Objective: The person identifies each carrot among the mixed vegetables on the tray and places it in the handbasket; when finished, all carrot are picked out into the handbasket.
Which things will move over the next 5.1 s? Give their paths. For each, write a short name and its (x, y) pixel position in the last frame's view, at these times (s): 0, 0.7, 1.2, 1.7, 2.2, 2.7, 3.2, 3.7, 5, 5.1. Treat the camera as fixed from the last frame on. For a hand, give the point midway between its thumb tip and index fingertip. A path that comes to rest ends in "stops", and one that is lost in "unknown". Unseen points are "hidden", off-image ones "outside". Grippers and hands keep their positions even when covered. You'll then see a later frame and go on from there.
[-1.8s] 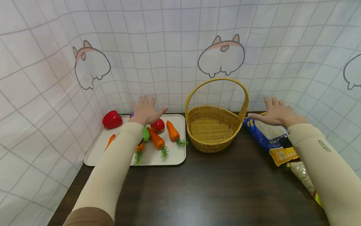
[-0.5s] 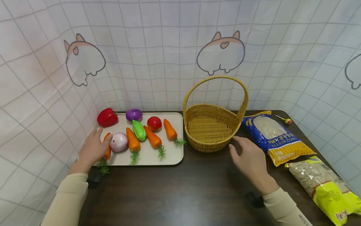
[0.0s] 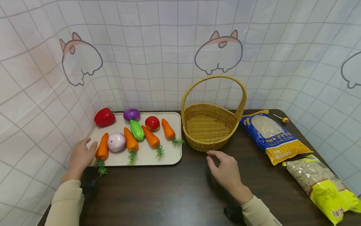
orange toy carrot with green leaves: (168, 130) (168, 130) (168, 130) (168, 130) (168, 128) (168, 129) (166, 131) (169, 132) (189, 124) (191, 124)
left hand: (97, 139) (89, 147) (92, 150) (94, 153) stops
right hand: (206, 154) (180, 153) (167, 141) (165, 131) (167, 127) (168, 131) (168, 133) (169, 134) (194, 128) (196, 128)

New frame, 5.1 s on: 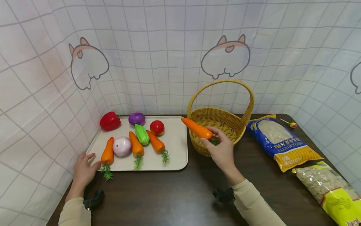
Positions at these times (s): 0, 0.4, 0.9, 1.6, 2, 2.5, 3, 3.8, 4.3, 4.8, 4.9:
orange toy carrot with green leaves: (198, 129) (208, 132) (219, 124) (215, 118) (213, 121) (212, 124) (212, 127) stops
right hand: (203, 133) (214, 134) (225, 126) (220, 118) (218, 119) (218, 121) (218, 123) (213, 116) (190, 133) (174, 148) (174, 149)

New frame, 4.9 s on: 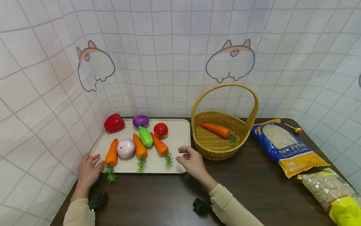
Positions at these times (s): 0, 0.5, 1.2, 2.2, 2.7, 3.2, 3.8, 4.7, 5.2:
orange toy carrot with green leaves: (160, 144) (160, 144) (160, 144) (160, 145) (163, 144) (167, 147) (173, 148) (191, 137) (209, 134)
right hand: (177, 152) (174, 150) (171, 148) (162, 147) (167, 145) (173, 147) (180, 148) (201, 135) (219, 132)

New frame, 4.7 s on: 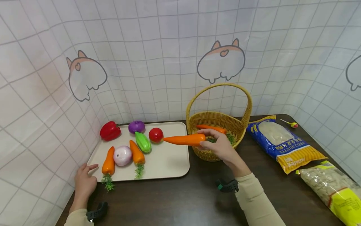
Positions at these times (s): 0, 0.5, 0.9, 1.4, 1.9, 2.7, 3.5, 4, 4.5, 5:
orange toy carrot with green leaves: (186, 140) (204, 135) (216, 132) (212, 130) (209, 131) (206, 131) stops
right hand: (197, 137) (214, 133) (224, 131) (220, 128) (216, 128) (216, 128) (218, 125) (217, 120) (202, 126) (171, 146)

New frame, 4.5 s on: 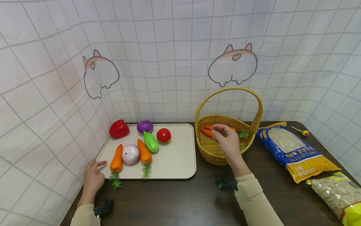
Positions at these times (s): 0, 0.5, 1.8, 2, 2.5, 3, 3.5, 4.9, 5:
orange toy carrot with green leaves: (144, 153) (144, 153) (144, 153) (144, 151) (144, 151) (144, 150) (145, 152) (165, 157) (163, 159)
right hand: (210, 129) (179, 147) (150, 155) (148, 154) (145, 154) (146, 154) (150, 154) (173, 155) (173, 155)

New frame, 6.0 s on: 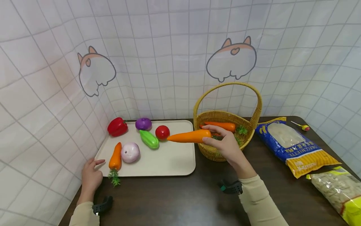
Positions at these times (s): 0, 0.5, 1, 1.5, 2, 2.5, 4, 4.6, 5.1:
orange toy carrot with green leaves: (191, 137) (216, 129) (229, 128) (226, 127) (220, 129) (219, 132) (214, 136) (215, 139) (216, 139)
right hand: (201, 132) (225, 126) (237, 124) (232, 125) (228, 128) (224, 129) (221, 134) (222, 132) (223, 126)

